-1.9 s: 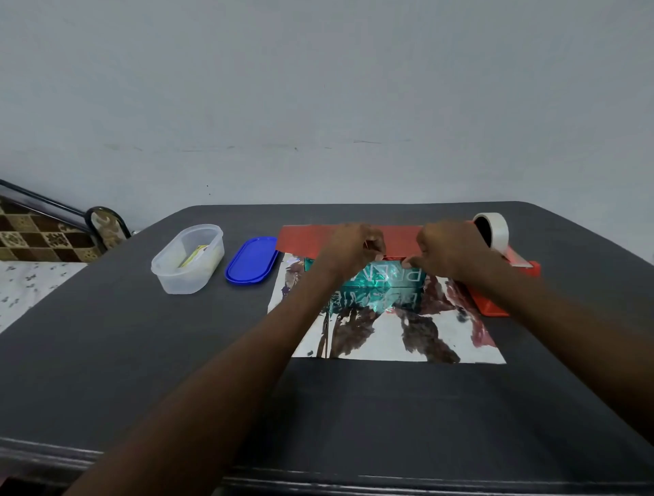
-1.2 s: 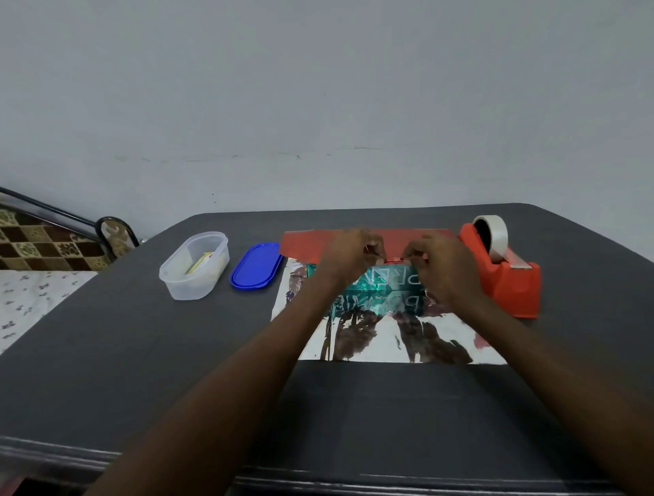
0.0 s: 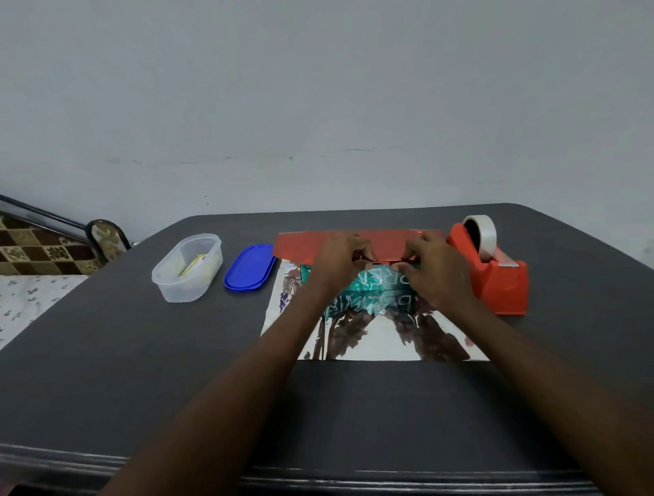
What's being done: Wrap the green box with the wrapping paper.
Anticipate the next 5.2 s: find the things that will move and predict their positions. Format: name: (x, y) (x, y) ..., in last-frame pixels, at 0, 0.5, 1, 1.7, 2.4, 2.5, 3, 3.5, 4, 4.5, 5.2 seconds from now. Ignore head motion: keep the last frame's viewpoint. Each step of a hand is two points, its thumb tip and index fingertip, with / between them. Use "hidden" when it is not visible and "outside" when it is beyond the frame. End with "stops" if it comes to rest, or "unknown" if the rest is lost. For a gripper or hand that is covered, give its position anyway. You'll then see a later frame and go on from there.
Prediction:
red foil wrapping paper: (378, 323) (380, 325) (327, 328) (327, 328) (327, 328) (327, 328) (327, 328) (375, 321) (361, 322) (357, 325) (355, 325)
piece of clear tape: hidden hidden hidden hidden (508, 278) (508, 281) (502, 297) (377, 236) (358, 248) (326, 261) (320, 264)
left hand: (370, 265)/(370, 261) (365, 267)/(366, 255) (489, 291)/(475, 226) (493, 300)/(483, 218) (485, 306)/(476, 223) (485, 306)/(474, 224) (430, 264)/(422, 219) (351, 255)/(355, 253) (312, 260)/(318, 259) (302, 263)/(311, 260) (305, 262)/(310, 260)
right hand: (394, 267)/(408, 263) (429, 265)/(415, 252) (521, 253)/(529, 267) (508, 251)/(508, 253) (514, 284)/(512, 297) (514, 282)/(509, 298) (502, 289)/(497, 307) (376, 227)/(383, 237) (356, 246)/(365, 252) (331, 260)/(344, 261) (324, 261)/(340, 255)

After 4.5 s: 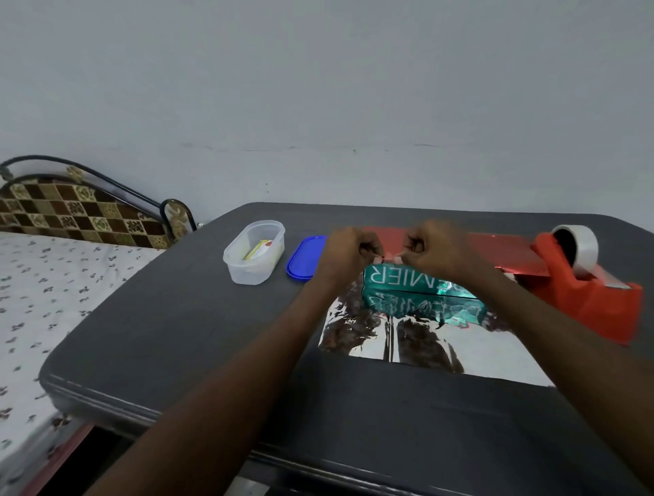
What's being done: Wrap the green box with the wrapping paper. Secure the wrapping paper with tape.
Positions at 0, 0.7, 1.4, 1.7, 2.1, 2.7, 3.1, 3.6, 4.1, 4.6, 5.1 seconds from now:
green box: (419, 289) (419, 289) (419, 289) (419, 289) (419, 289) (419, 289) (419, 289) (426, 281) (381, 290) hidden hidden
red foil wrapping paper: (424, 329) (422, 330) (423, 330) (421, 328) (422, 327) (426, 326) (422, 327) (433, 323) (417, 286) (434, 292) (441, 295)
piece of clear tape: (393, 259) (387, 261) (397, 261) (396, 260) (409, 261) (402, 263) (396, 262) hidden hidden hidden hidden
left hand: (368, 258)/(378, 257) (370, 258)/(377, 256) (384, 262)/(376, 258) (372, 260)/(375, 258) (397, 264)/(407, 249) (397, 255)/(387, 253) (376, 260)/(384, 245) (443, 245)/(424, 230) (392, 239)/(370, 236) (387, 229)/(372, 236) (400, 250)/(372, 269)
right hand: (399, 259)/(415, 261) (392, 259)/(410, 255) (415, 259)/(413, 258) (414, 261)/(415, 260) (420, 262)/(420, 263) (415, 267)/(421, 265) (427, 266)/(421, 260) (447, 285)/(452, 273) (433, 237)/(428, 254) (426, 251)/(425, 259) (423, 256)/(427, 266)

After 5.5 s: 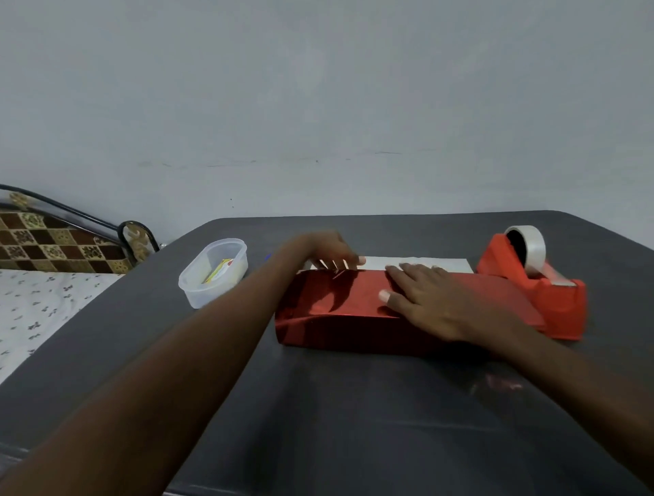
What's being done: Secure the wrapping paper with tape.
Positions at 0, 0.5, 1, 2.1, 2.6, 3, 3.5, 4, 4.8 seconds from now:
left hand: (365, 261)/(350, 270) (363, 271)/(364, 257) (367, 247)/(370, 232) (391, 317)/(397, 285) (384, 311)/(384, 284) (291, 258)/(315, 239) (291, 269)/(298, 262) (363, 255)/(369, 246) (396, 298)/(387, 263)
right hand: (379, 292)/(389, 268) (380, 306)/(387, 264) (372, 312)/(389, 268) (411, 332)/(419, 290) (389, 327)/(390, 268) (388, 325)/(391, 271) (391, 328)/(394, 277) (388, 324)/(392, 273) (413, 309)/(409, 268)

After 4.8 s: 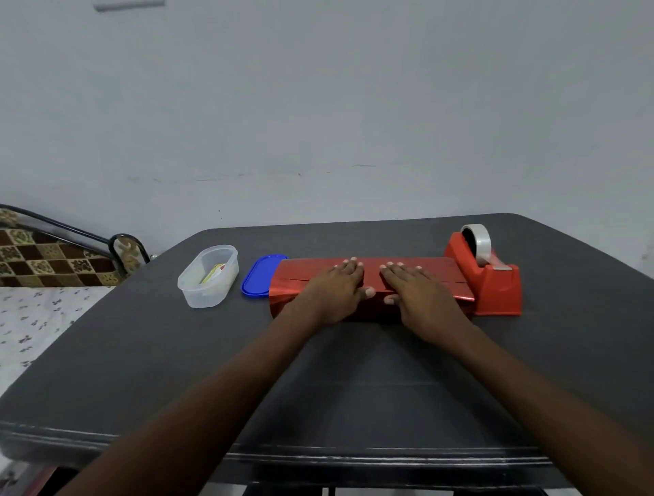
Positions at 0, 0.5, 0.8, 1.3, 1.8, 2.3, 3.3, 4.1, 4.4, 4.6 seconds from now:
piece of clear tape: hidden hidden hidden hidden (508, 273) (505, 297) (382, 267) stops
left hand: (371, 286)/(363, 259) (377, 289)/(371, 259) (378, 286)/(372, 258) (377, 286)/(373, 258) (378, 287)/(374, 257) (378, 286)/(373, 257) (380, 293)/(370, 259) stops
right hand: (385, 295)/(381, 262) (454, 243)/(461, 254) (517, 258)/(517, 257) (502, 269)/(504, 272) (516, 276)/(518, 278) (504, 291)/(499, 301) (382, 262)/(389, 266) (382, 273)/(401, 261) (391, 264)/(386, 258) (386, 280)/(379, 266)

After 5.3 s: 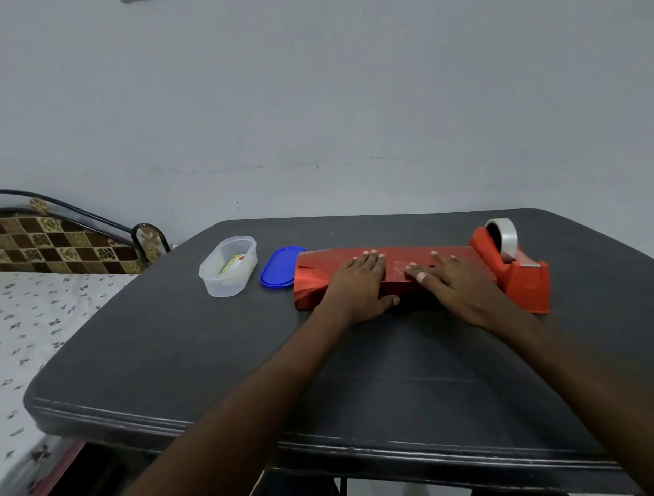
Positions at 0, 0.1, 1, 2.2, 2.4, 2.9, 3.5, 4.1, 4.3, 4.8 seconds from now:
piece of clear tape: hidden hidden hidden (532, 286) (498, 250) (424, 260) (426, 270) stops
left hand: (397, 293)/(383, 249) (399, 294)/(383, 249) (522, 293)/(504, 217) (481, 288)/(456, 224) (436, 295)/(413, 242) (420, 293)/(403, 247) (420, 293)/(403, 246) (418, 293)/(402, 247) (418, 293)/(402, 247) (423, 296)/(403, 246)
right hand: (419, 272)/(408, 263) (419, 261)/(413, 262) (527, 266)/(530, 264) (532, 281)/(526, 294) (497, 246)/(501, 265) (421, 256)/(440, 259) (430, 268)/(467, 256) (440, 292)/(430, 263) (441, 276)/(437, 259) (454, 276)/(450, 269)

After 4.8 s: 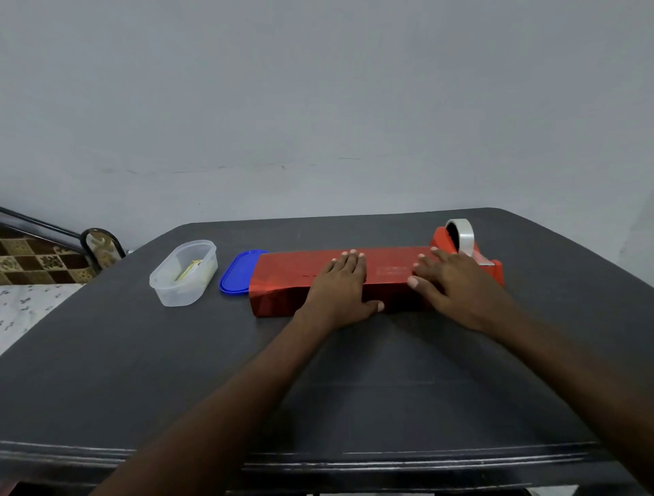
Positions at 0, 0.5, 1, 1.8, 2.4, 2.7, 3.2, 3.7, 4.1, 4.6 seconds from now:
piece of clear tape: hidden hidden hidden (492, 280) (470, 272) (383, 236) (367, 257) (318, 263) (316, 274) (320, 275)
left hand: (384, 299)/(364, 248) (471, 290)/(453, 228) (475, 294)/(459, 216) (460, 305)/(448, 223) (397, 301)/(374, 239) (373, 301)/(355, 249) (318, 300)/(302, 254) stops
right hand: (412, 278)/(410, 270) (493, 261)/(504, 267) (481, 264)/(483, 265) (495, 287)/(494, 299) (473, 276)/(467, 286) (388, 235)/(388, 246) (371, 252)/(374, 263) (318, 257)/(335, 265) (313, 274)/(339, 272) (333, 276)/(330, 257)

